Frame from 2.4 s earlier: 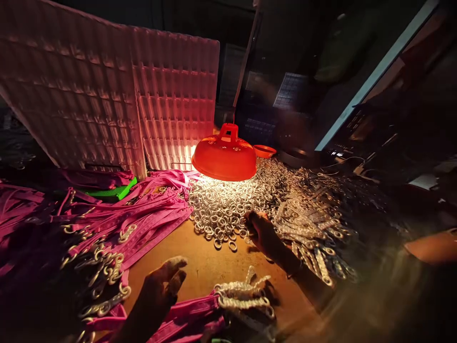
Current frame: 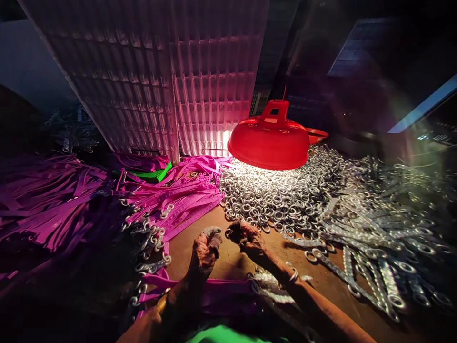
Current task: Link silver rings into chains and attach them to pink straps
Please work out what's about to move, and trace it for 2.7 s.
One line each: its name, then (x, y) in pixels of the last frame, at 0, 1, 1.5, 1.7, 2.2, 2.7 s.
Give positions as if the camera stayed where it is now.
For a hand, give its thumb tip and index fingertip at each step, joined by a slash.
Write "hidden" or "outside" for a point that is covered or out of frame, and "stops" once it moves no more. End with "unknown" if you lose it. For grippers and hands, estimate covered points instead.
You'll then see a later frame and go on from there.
silver metal ring: (229, 232) (223, 239) (221, 241) (223, 245) (221, 246) (222, 250)
right hand: (238, 240)/(229, 238) (231, 246)/(226, 245) (232, 245)/(230, 247) (231, 246)/(229, 250) (230, 250)/(226, 252) (231, 251)/(223, 245)

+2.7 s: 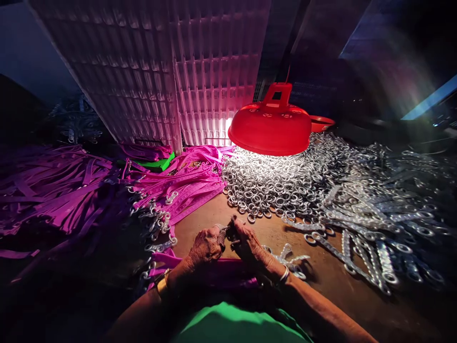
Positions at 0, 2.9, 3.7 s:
right hand: (233, 232)/(226, 227) (229, 236)/(230, 237) (230, 241)/(229, 240)

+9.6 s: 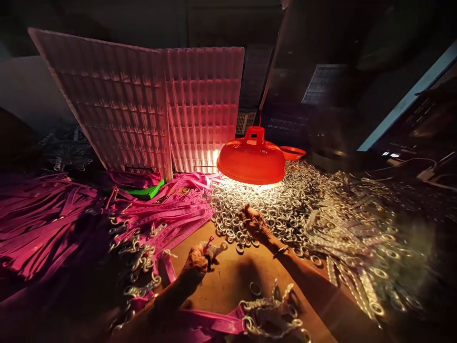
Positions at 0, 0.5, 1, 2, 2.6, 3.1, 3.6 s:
pink strap with metal clasp: hidden hidden (173, 267) (214, 238) (179, 261) (181, 273) (181, 267)
silver metal ring: (241, 213) (233, 227) (223, 243) hidden (224, 230) (226, 243) (224, 245)

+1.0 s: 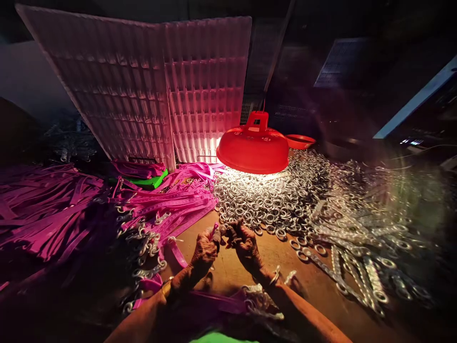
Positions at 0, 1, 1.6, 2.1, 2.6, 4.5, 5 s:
pink strap with metal clasp: (176, 253) (216, 226) (182, 248) (183, 259) (183, 253) (212, 298) (176, 291)
silver metal ring: (226, 232) hidden (227, 219) (229, 231) (226, 233) hidden hidden
left hand: (224, 234)/(223, 235) (221, 234)/(215, 241) (220, 227)/(223, 230) (226, 231)/(223, 240) (230, 238)/(223, 245) (188, 293)/(190, 295) (186, 197)/(188, 194)
right hand: (226, 230)/(224, 227) (222, 239)/(220, 236) (233, 221)/(227, 223) unknown

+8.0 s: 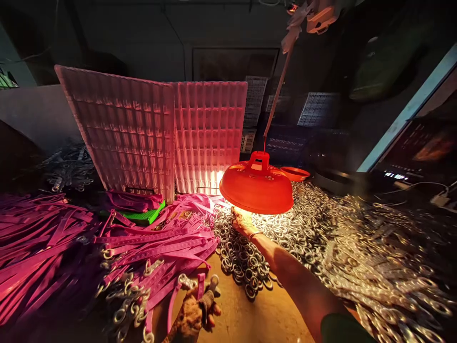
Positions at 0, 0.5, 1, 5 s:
pink strap with metal clasp: hidden hidden (171, 308) (170, 324)
silver metal ring: hidden (227, 212) (237, 234) outside
right hand: (235, 219)/(229, 214) (225, 215)/(223, 216) (235, 232)/(238, 240) outside

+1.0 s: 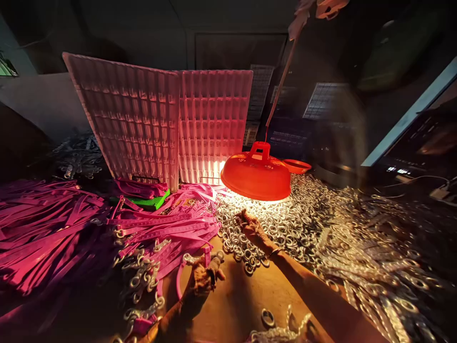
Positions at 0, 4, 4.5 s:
pink strap with metal clasp: (179, 276) (179, 287) (180, 340)
silver metal ring: (238, 218) (232, 309) outside
left hand: (220, 260)/(223, 263) (236, 298)/(227, 318) outside
right hand: (236, 216)/(239, 224) (237, 333)/(231, 312) outside

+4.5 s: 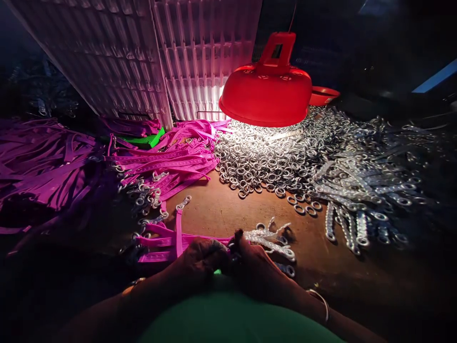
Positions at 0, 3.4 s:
right hand: (228, 258)/(227, 250) (245, 135)/(239, 136)

